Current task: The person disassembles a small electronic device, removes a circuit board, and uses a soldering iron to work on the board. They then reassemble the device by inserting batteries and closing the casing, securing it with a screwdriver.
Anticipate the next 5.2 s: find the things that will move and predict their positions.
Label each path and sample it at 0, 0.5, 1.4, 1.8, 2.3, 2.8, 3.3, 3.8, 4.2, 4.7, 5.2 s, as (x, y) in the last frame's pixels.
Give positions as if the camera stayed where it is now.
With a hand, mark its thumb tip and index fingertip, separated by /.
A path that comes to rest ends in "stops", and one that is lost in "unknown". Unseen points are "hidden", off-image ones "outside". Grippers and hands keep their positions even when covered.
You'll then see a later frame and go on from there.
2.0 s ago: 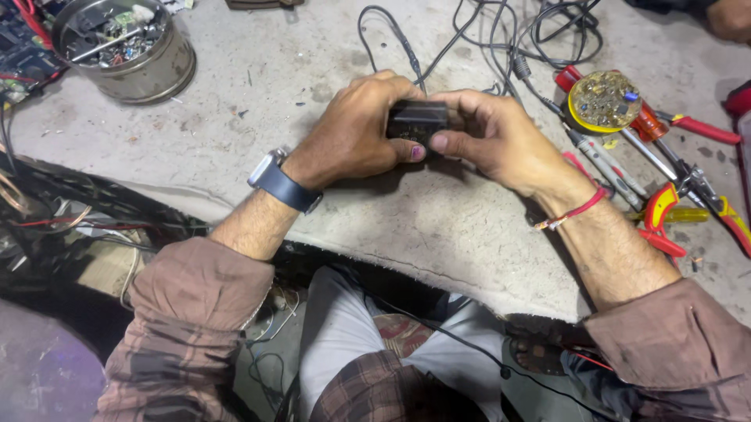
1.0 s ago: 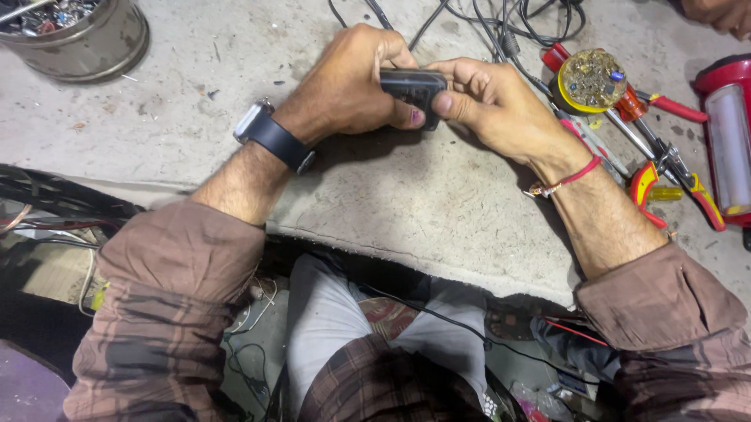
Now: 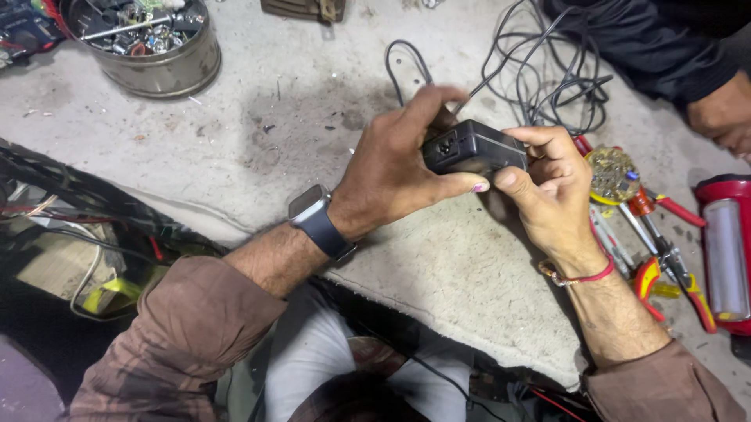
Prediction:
black power adapter with cable: (474, 150) (468, 158) (484, 156) (465, 179) (465, 174) (469, 178) (468, 182) (479, 187) (479, 188) (444, 194) (420, 203)
left hand: (476, 183)/(472, 123) (482, 181)/(477, 137) (481, 187)/(482, 121) (467, 209)/(455, 162) (458, 196)/(452, 161) (466, 195)/(466, 153) (455, 197)/(463, 156) (463, 209)/(478, 162) (470, 204)/(480, 171) (466, 183)/(454, 171) (446, 192)/(439, 180)
right hand: (488, 176)/(498, 141) (488, 180)/(486, 141) (489, 179)/(508, 136) (462, 201)/(475, 159) (465, 201)/(476, 157) (476, 196)/(477, 163) (469, 214)/(483, 160) (474, 217)/(494, 170) (473, 221)/(479, 176) (593, 172)/(618, 134) (707, 245)/(719, 237)

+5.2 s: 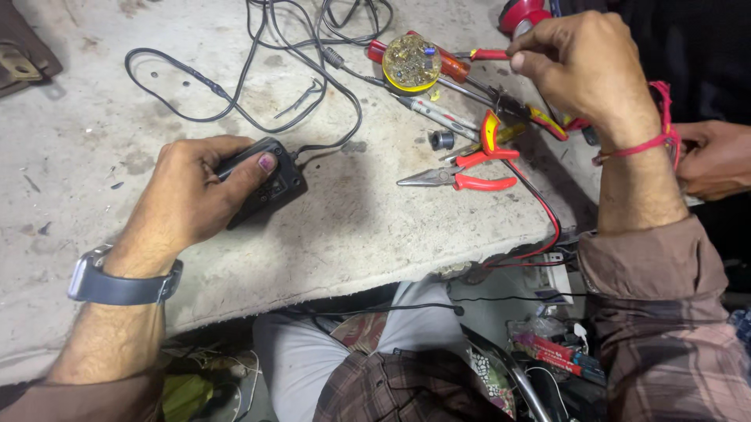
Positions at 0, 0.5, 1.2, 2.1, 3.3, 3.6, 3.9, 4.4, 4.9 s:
black power adapter with cable: (258, 185) (257, 188) (267, 179) (267, 176) (260, 182) (273, 178) (269, 169) stops
long red-handled screwdriver: (444, 80) (474, 33) (391, 71) (369, 84) (264, 74) (268, 104) (269, 47) (264, 40) (256, 52)
left hand: (269, 161)/(264, 153) (262, 166)/(259, 154) (274, 152)/(270, 152) (272, 147)/(266, 158) (261, 145)/(250, 158) (258, 156)/(249, 148) (309, 185)/(253, 171) (309, 194)/(258, 159) (307, 192)/(258, 153)
right hand: (507, 66)/(512, 53) (468, 43)/(481, 41) (336, 100)/(355, 88) (312, 112)/(325, 100) (252, 92)/(261, 77) (254, 77)/(270, 70) (251, 69)/(260, 62) (247, 71)/(252, 65) (243, 91)/(280, 86)

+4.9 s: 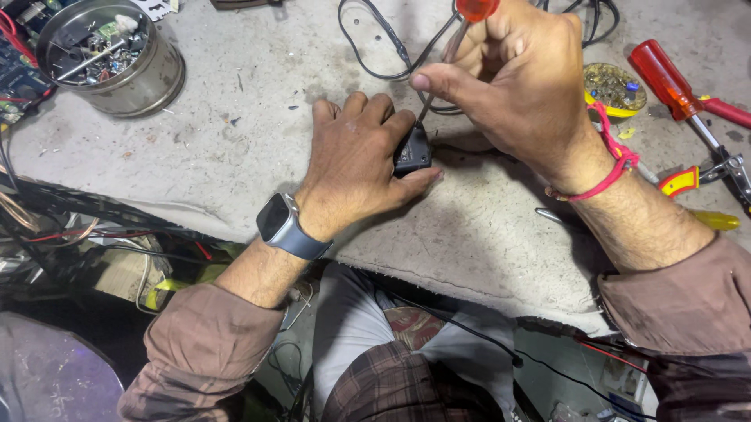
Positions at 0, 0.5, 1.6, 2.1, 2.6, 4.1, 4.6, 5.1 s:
long red-handled screwdriver: (462, 29) (445, 22) (507, 51) (500, 74) (437, 74) (468, 92) (464, 89) (461, 86)
left hand: (435, 182)/(408, 127) (435, 182)/(406, 131) (436, 181)/(406, 129) (438, 183)/(405, 133) (428, 187)/(412, 126) (433, 158)/(419, 140) (433, 182)/(415, 86) (431, 187)/(416, 84)
right hand: (430, 65)/(466, 71) (421, 72)/(440, 72) (453, 105)/(453, 97) (459, 126)/(444, 114) (424, 127)/(432, 111) (473, 71)/(471, 33) unknown

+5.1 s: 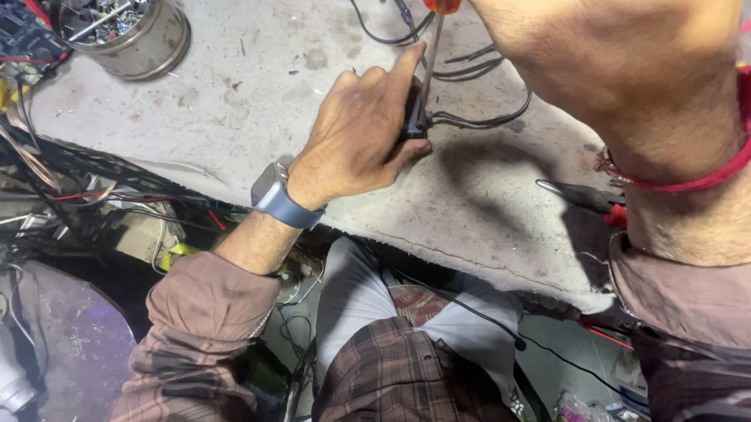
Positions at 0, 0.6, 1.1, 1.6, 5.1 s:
long red-handled screwdriver: (438, 23) (430, 7) (440, 12) outside hidden
left hand: (428, 154)/(412, 41) (429, 150)/(407, 37) (429, 154)/(409, 41) (433, 161)/(405, 37) (437, 161)/(435, 82)
right hand: (474, 31)/(470, 7) (460, 2)/outside (456, 1)/outside outside unknown

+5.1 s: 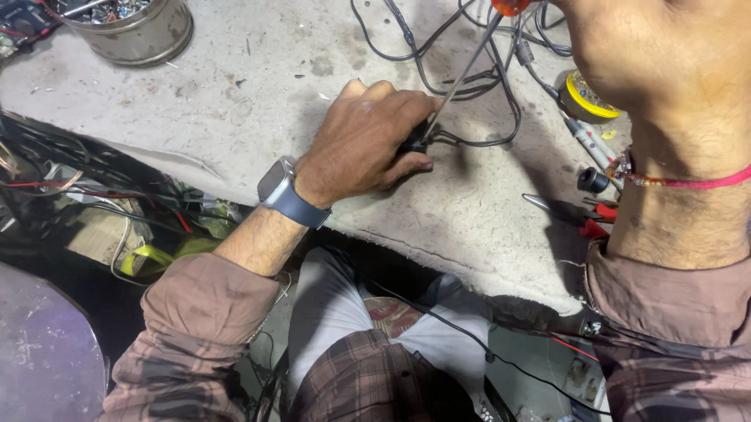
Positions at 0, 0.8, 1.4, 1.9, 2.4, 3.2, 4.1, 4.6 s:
black power adapter with cable: (417, 136) (420, 133) (419, 130) (419, 131) (386, 123) (453, 163) (468, 191) (441, 173)
long red-handled screwdriver: hidden (502, 41) (489, 44) (480, 36) (554, 89) (662, 165) stops
left hand: (434, 173)/(438, 100) (437, 171)/(433, 81) (438, 171)/(428, 77) (435, 167)/(425, 76) (380, 165)/(350, 94) (443, 184)/(419, 83) (468, 214)/(460, 163) (447, 199)/(441, 149)

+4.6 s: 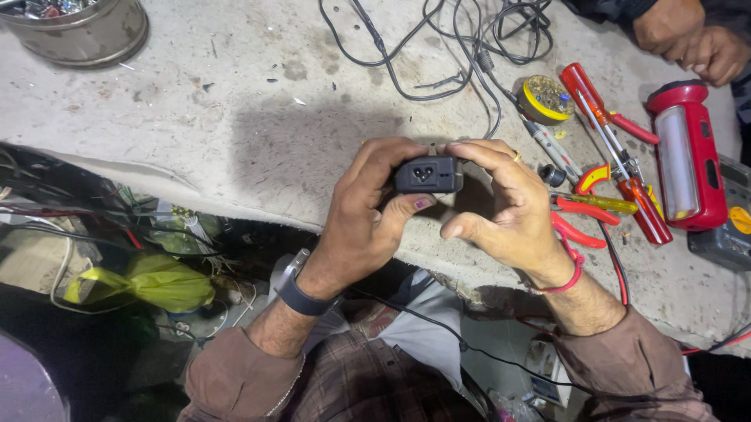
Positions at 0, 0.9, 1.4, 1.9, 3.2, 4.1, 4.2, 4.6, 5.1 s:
black power adapter with cable: (427, 175) (418, 191) (417, 191) (411, 180) (482, 149) (492, 136) (491, 137) (494, 140) (495, 142)
left hand: (433, 199)/(427, 152) (423, 211)/(407, 165) (414, 211)/(396, 164) (415, 222)/(385, 177) (503, 185)/(502, 122) (507, 183)/(515, 123) (506, 185)/(514, 124) (512, 186)/(515, 128) (511, 191)/(517, 130)
right hand: (443, 222)/(455, 148) (419, 206)/(420, 163) (418, 209)/(418, 165) (370, 92)/(368, 84) (544, 138)/(560, 118) (541, 156)/(599, 137) (534, 161)/(593, 148) (529, 160)/(584, 145) (529, 161)/(585, 135)

